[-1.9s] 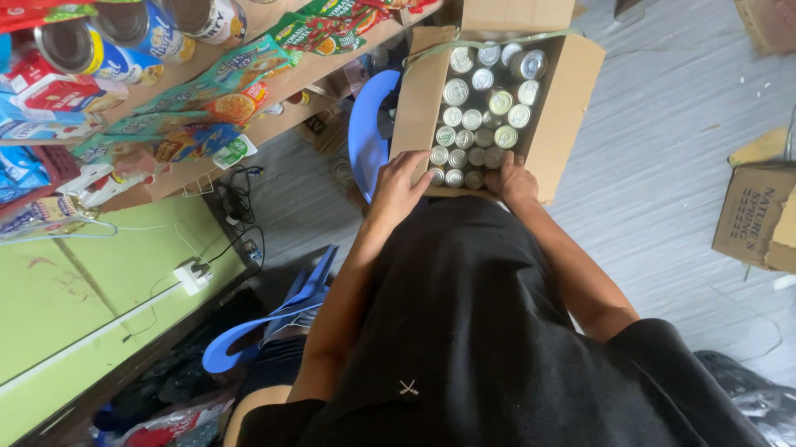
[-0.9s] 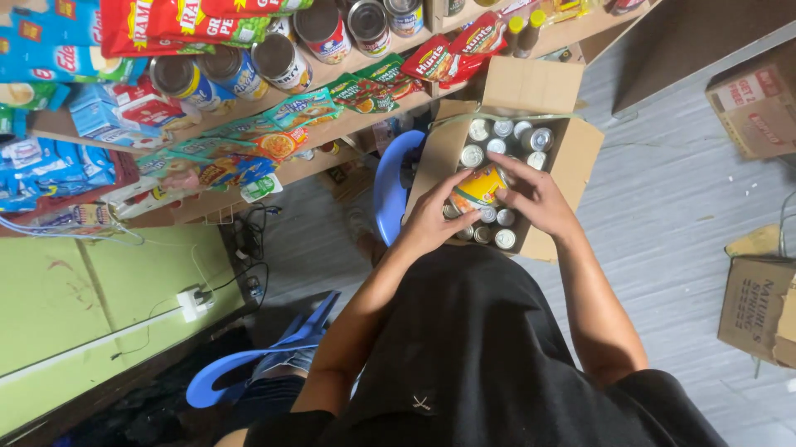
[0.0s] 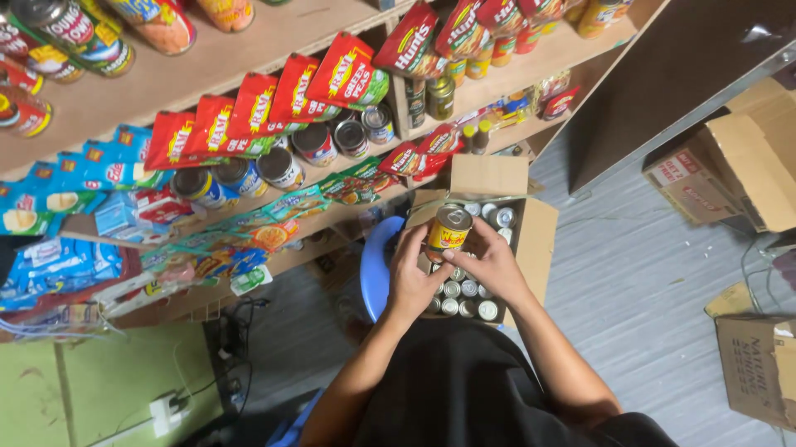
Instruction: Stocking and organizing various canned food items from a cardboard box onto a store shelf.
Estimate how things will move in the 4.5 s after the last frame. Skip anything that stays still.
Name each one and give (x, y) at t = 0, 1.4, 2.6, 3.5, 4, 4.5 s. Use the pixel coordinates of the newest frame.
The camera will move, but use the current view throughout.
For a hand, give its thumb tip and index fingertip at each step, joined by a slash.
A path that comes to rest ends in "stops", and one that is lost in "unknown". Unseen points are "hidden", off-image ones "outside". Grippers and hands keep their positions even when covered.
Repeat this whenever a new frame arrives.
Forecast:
yellow-label can: (448, 233) (716, 98) hidden hidden hidden hidden
white Century tuna can: hidden hidden hidden (484, 256) (541, 189) (596, 146)
left hand: (451, 262)/(432, 222) (608, 206)/(581, 158) (478, 245)/(466, 231) (491, 264)/(479, 241) (545, 202)/(533, 161) (581, 154)/(575, 105)
right hand: (447, 254)/(448, 221) (616, 146)/(634, 94) (627, 59)/(650, 35) (526, 255)/(521, 244) (539, 214)/(535, 170) (599, 183)/(618, 130)

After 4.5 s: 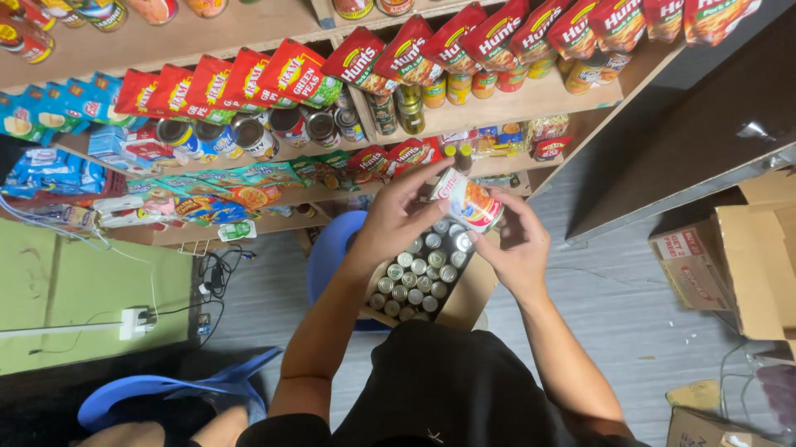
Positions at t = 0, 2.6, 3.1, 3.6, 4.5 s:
right hand: (471, 235)/(493, 193) (472, 261)/(473, 237) (465, 267)/(465, 245) (469, 266)/(468, 256) (473, 283)/(469, 272)

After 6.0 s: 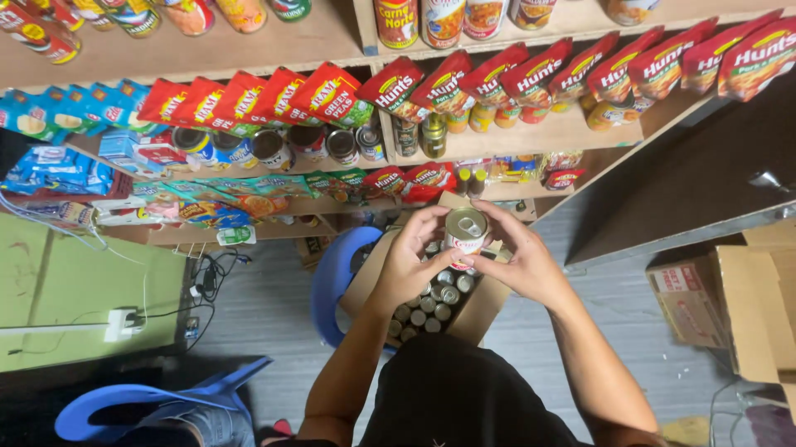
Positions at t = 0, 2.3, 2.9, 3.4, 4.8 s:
left hand: (461, 254)/(449, 211) (409, 259)/(404, 240) (440, 310)/(437, 288) (443, 298)/(443, 279) (446, 262)/(440, 232)

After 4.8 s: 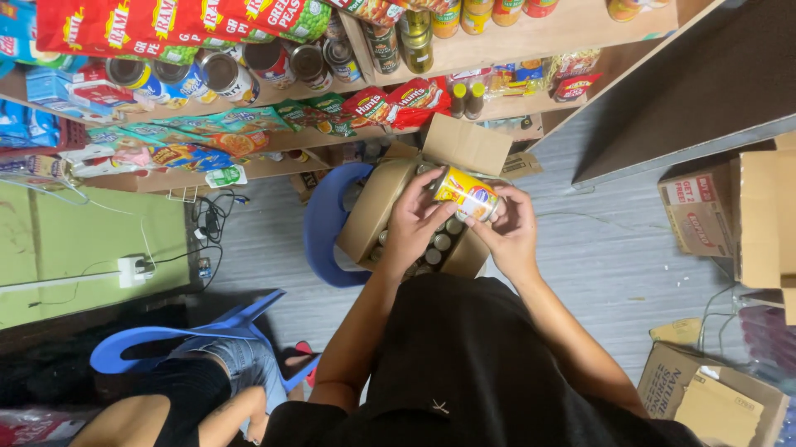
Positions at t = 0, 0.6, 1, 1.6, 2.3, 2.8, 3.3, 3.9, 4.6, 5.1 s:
yellow-label can: (466, 195) (462, 197) (466, 197) (517, 156) outside outside hidden hidden hidden hidden
yellow-label can: hidden hidden hidden hidden hidden hidden hidden hidden (420, 256) (441, 229)
left hand: (452, 206)/(444, 172) (450, 204)/(445, 170) (458, 203)/(451, 170) (519, 179)/(525, 108) outside outside unknown
right hand: (469, 223)/(495, 189) (465, 230)/(491, 196) (466, 229)/(492, 196) (500, 195)/(540, 162) (523, 195)/(553, 168) (508, 204)/(529, 175) (486, 229)/(489, 219) (457, 264)/(456, 255) (456, 261)/(453, 248) (452, 252)/(454, 222)

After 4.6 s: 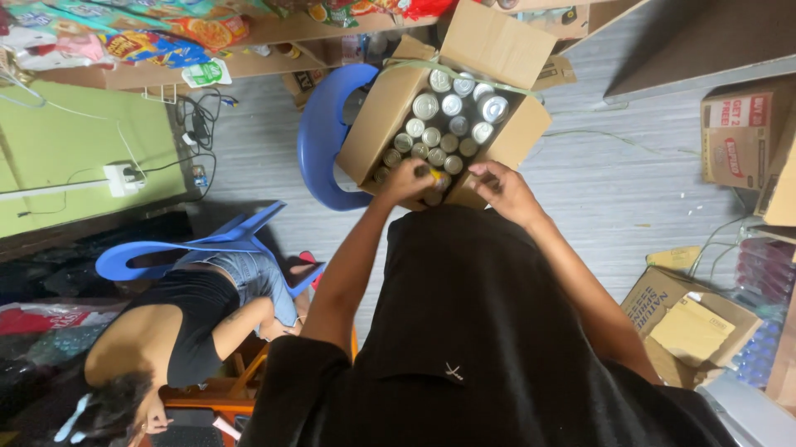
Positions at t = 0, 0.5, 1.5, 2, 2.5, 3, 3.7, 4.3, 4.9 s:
yellow-label can: (430, 176) (461, 149) (511, 107) hidden hidden outside outside hidden hidden
left hand: (434, 179)/(430, 168) (437, 129)/(451, 123) (509, 124)/(497, 64) unknown
right hand: (472, 186)/(471, 171) (472, 179)/(478, 141) (515, 152)/(545, 99) (566, 129)/(600, 90) outside unknown

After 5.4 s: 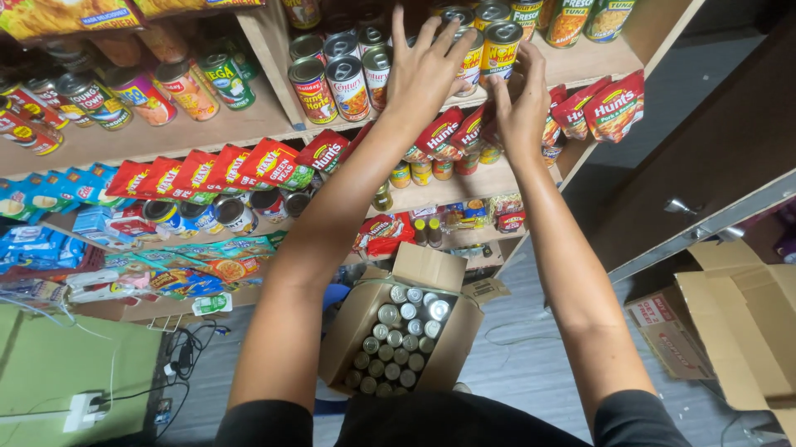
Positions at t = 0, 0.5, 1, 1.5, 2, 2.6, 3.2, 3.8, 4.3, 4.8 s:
yellow-label can: (500, 51) hidden hidden hidden hidden hidden hidden hidden (488, 71) (488, 71)
yellow-label can: (466, 62) hidden hidden hidden hidden hidden hidden hidden (453, 73) (453, 73)
yellow-label can: hidden hidden hidden hidden (413, 319) (408, 301) (414, 280) (417, 281) (502, 135) (497, 27)
left hand: (463, 88)/(471, 27) (455, 191)/(444, 154) (415, 336)/(413, 322) (428, 328)/(433, 313) (401, 319)/(402, 303) (406, 304)/(399, 278) (408, 275)/(408, 257) (418, 289)/(410, 258) (404, 280)/(397, 253) (389, 279)/(383, 258)
right hand: (494, 75)/(522, 41) (477, 197)/(490, 176) (446, 346)/(444, 339) (451, 353)/(450, 344) (438, 334)/(438, 323) (415, 327)/(425, 298) (427, 299)/(434, 277) (413, 304)/(430, 262) (483, 163)/(516, 124) (504, 17)/(518, 12)

